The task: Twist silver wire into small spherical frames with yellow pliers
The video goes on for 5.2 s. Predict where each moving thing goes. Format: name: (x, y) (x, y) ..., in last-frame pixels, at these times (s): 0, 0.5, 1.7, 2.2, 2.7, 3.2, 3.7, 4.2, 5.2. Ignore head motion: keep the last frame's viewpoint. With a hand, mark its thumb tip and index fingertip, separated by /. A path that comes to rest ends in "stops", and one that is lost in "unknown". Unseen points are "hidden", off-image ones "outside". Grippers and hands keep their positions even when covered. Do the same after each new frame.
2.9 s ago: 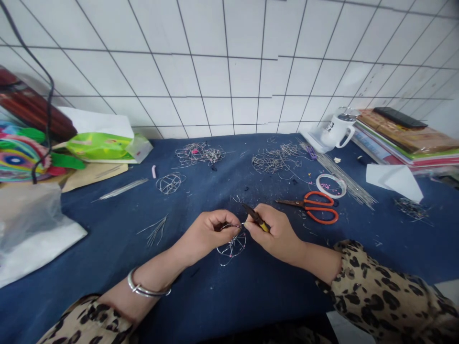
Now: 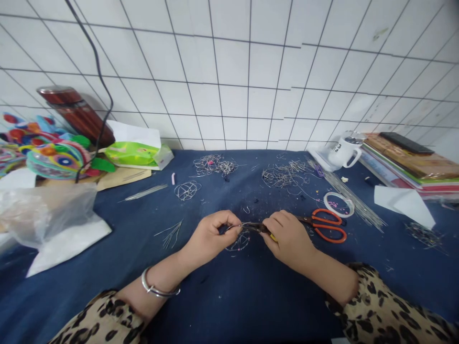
spherical silver wire frame: (237, 240) (235, 244) (236, 240) (235, 242) (233, 246) stops
left hand: (239, 227)/(239, 231) (240, 231)/(238, 235) (241, 229)/(239, 232) (239, 228)/(238, 233) (239, 231)/(236, 236) stops
right hand: (264, 231)/(266, 231) (263, 233)/(264, 229) (258, 240)/(266, 243) (257, 241)/(267, 244) (258, 240)/(263, 238) (260, 237)/(263, 236) (263, 237)/(266, 237) (264, 238)/(266, 238) (259, 240)/(263, 240)

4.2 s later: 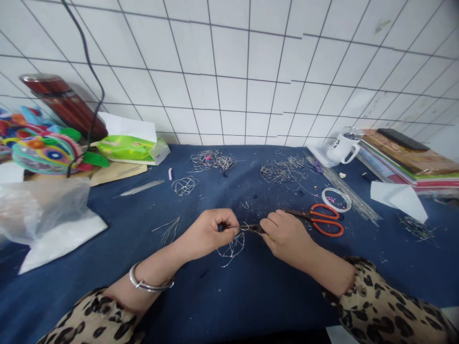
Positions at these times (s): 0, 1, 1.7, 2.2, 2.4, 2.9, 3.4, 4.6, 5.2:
right hand: (264, 232)/(266, 232) (258, 234)/(262, 234) (257, 236)/(263, 237) (259, 233)/(262, 233) (260, 232)/(263, 232) (260, 233)/(265, 234) (261, 234)/(265, 235) (256, 239)/(269, 243) (255, 237)/(267, 242)

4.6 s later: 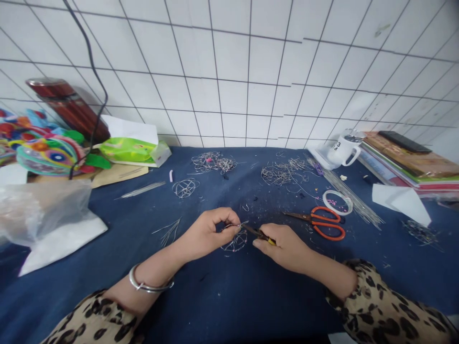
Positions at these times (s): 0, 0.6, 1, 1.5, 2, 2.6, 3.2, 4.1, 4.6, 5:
spherical silver wire frame: (234, 240) (233, 239) (232, 240) (232, 238) (232, 242) (231, 246) (230, 248) (229, 248) (230, 245) (232, 243)
right hand: (256, 242)/(269, 246) (256, 241)/(268, 245) (257, 239)/(265, 241) (259, 238)/(266, 239) (261, 236)/(266, 237) (261, 236)/(266, 238) (262, 238)/(266, 239) (259, 238)/(265, 239) (257, 241)/(264, 242) (256, 242)/(268, 246)

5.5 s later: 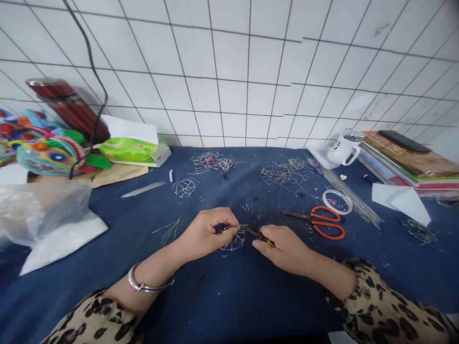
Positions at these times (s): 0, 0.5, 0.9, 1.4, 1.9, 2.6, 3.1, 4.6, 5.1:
yellow-handled pliers: (258, 235) (258, 233) (258, 232) (258, 234) (257, 233) (256, 234) (259, 231) (266, 227) (264, 231)
spherical silver wire frame: (232, 239) (231, 241) (231, 243) (230, 243) (230, 244) (230, 245) (236, 240) (245, 248) (247, 250)
left hand: (235, 228)/(236, 233) (235, 228)/(236, 233) (237, 229)/(235, 235) (235, 230)/(235, 236) (234, 230)/(235, 236) (233, 231)/(235, 237) (241, 227)/(240, 231) (249, 239)/(249, 238) (249, 243)/(250, 244)
right hand: (256, 242)/(269, 246) (257, 241)/(264, 243) (258, 241)/(263, 240) (259, 240)/(264, 240) (260, 239)/(265, 239) (259, 241)/(264, 242) (261, 238)/(267, 238) (260, 238)/(260, 239) (261, 237)/(265, 240)

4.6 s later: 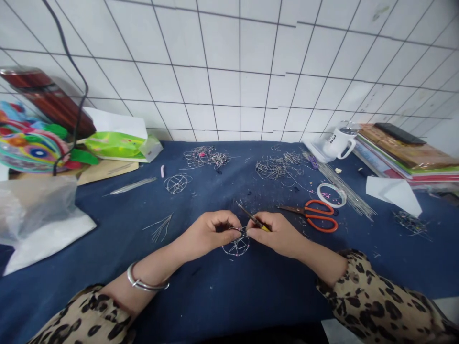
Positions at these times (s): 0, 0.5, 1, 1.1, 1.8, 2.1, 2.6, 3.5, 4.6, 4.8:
spherical silver wire frame: (235, 242) (237, 244) (236, 247) (235, 248) (237, 244) (237, 241) (238, 240) (239, 241) (244, 235) (244, 235)
left hand: (240, 233)/(240, 232) (240, 237)/(241, 238) (243, 233)/(245, 233) (242, 233)/(244, 234) (242, 227)/(242, 229) (241, 220)/(238, 227) (240, 219)/(238, 225) (241, 221)/(238, 228) (238, 217)/(237, 222) (239, 217)/(237, 222)

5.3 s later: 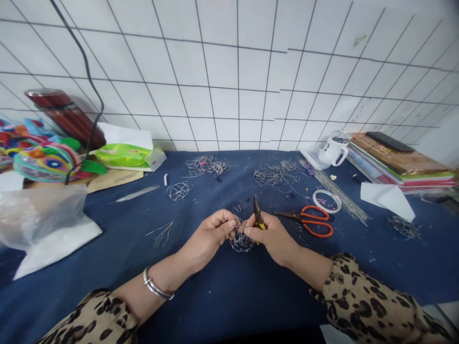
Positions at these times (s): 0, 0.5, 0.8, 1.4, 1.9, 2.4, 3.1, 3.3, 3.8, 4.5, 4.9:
yellow-handled pliers: (258, 217) (257, 218) (257, 217) (255, 218) (253, 223) (257, 224) (254, 225) (253, 225) (252, 227) stops
spherical silver wire frame: (242, 239) (242, 238) (241, 237) (241, 240) (241, 246) (243, 244) (241, 244) (241, 244) (239, 246) (239, 248) (239, 251)
left hand: (236, 222)/(236, 227) (237, 222)/(237, 226) (237, 222)/(238, 226) (237, 223)/(237, 227) (238, 225)/(238, 229) (238, 226)/(237, 230) (237, 225)/(236, 234) (237, 224)/(235, 230) (237, 226)/(240, 225) (235, 231)/(241, 233) (234, 231)/(238, 237)
right hand: (246, 229)/(249, 230) (247, 229)/(249, 231) (247, 229)/(249, 231) (246, 229)/(245, 228) (245, 234)/(248, 236) (250, 232)/(250, 235) (249, 233)/(248, 236) (248, 234)/(248, 236) (246, 235)/(247, 237) (245, 237)/(245, 239) (243, 239)/(243, 241)

